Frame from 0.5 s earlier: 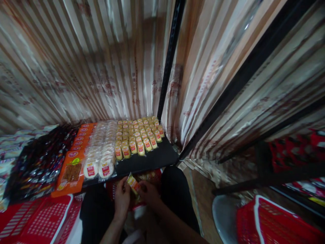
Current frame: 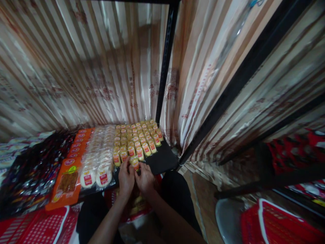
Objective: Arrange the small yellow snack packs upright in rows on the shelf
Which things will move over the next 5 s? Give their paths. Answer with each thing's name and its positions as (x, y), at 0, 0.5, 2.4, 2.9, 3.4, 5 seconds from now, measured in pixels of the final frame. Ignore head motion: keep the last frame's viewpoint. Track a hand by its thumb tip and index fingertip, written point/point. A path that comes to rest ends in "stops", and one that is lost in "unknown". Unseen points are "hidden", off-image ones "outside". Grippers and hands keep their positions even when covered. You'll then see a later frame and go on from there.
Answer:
small yellow snack pack: (135, 163) (134, 159) (133, 156) stops
small yellow snack pack: hidden hidden hidden hidden (131, 187) (163, 146)
right hand: (136, 170)/(137, 165) (136, 166)/(137, 162) (133, 198)/(128, 198) unknown

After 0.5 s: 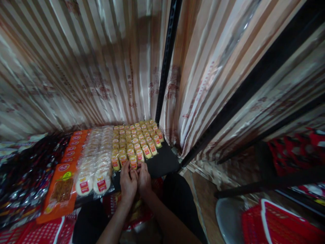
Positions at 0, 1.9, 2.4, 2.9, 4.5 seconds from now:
small yellow snack pack: hidden hidden hidden (131, 191) (164, 147)
right hand: (136, 170)/(137, 165) (133, 203)/(128, 203) unknown

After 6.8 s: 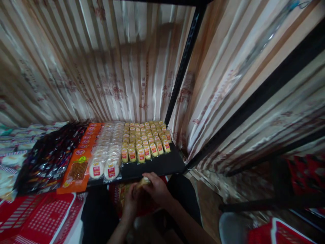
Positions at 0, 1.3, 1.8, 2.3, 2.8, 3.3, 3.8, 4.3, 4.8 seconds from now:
small yellow snack pack: (144, 182) (132, 159) stops
small yellow snack pack: hidden hidden hidden hidden (142, 191) (150, 187) (168, 159) (175, 136) (173, 137)
left hand: (139, 189)/(139, 186) (132, 171)/(134, 164) (139, 203)/(143, 200) (142, 195)/(142, 196) (141, 179)/(139, 189) (147, 175)/(145, 186) (165, 158)/(163, 155) (176, 138)/(175, 136) (173, 138)/(170, 137)
right hand: (147, 186)/(142, 177) (136, 163)/(133, 154) (147, 197)/(144, 196) (141, 197)/(141, 195) (145, 198)/(142, 186) (151, 195)/(151, 185) (167, 164)/(169, 157) (176, 145)/(179, 137) (174, 145)/(174, 137)

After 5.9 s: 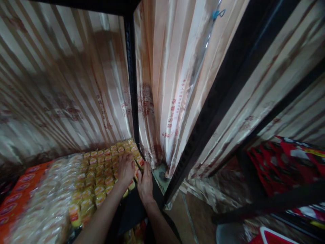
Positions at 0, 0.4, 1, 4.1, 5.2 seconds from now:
small yellow snack pack: (137, 174) (136, 172) (142, 165) stops
small yellow snack pack: hidden hidden hidden outside (136, 170)
left hand: (133, 161)/(134, 155) (134, 184)/(137, 178) (138, 179)/(140, 170) unknown
right hand: (141, 171)/(144, 162) (141, 180)/(140, 169) (144, 171)/(145, 161) outside (144, 179)/(144, 166)

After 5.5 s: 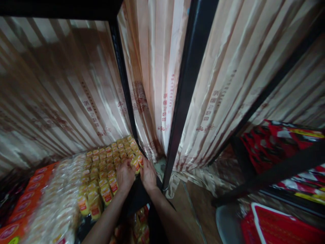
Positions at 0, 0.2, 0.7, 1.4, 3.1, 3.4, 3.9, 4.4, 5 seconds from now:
small yellow snack pack: hidden hidden hidden hidden hidden (113, 237) (122, 242) (131, 209) (140, 176)
left hand: (132, 166)/(131, 161) (131, 166)/(131, 161) (131, 161)/(130, 158) (131, 162)/(131, 156) outside outside outside/(113, 241) (123, 215)/(130, 206) (134, 184)/(139, 175)
right hand: (143, 167)/(143, 156) (144, 166)/(145, 155) (143, 164)/(143, 154) (142, 164)/(143, 155) (115, 232)/(115, 229) (112, 242)/(117, 238) outside/(129, 230) (134, 222)/(132, 210) (142, 181)/(142, 174)

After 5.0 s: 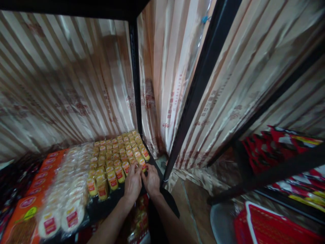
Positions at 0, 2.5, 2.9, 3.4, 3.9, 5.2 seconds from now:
small yellow snack pack: hidden (127, 216) (134, 203) (147, 168) (148, 157) (146, 158)
left hand: (138, 173)/(142, 166) (128, 216)/(128, 216) (132, 205)/(133, 203) (146, 170)/(144, 163) (142, 171)/(144, 165) (127, 220)/(134, 219)
right hand: (145, 171)/(145, 166) (130, 224)/(126, 216) (135, 213)/(135, 196) (150, 174)/(151, 163) (149, 160)/(151, 152) (134, 212)/(130, 211)

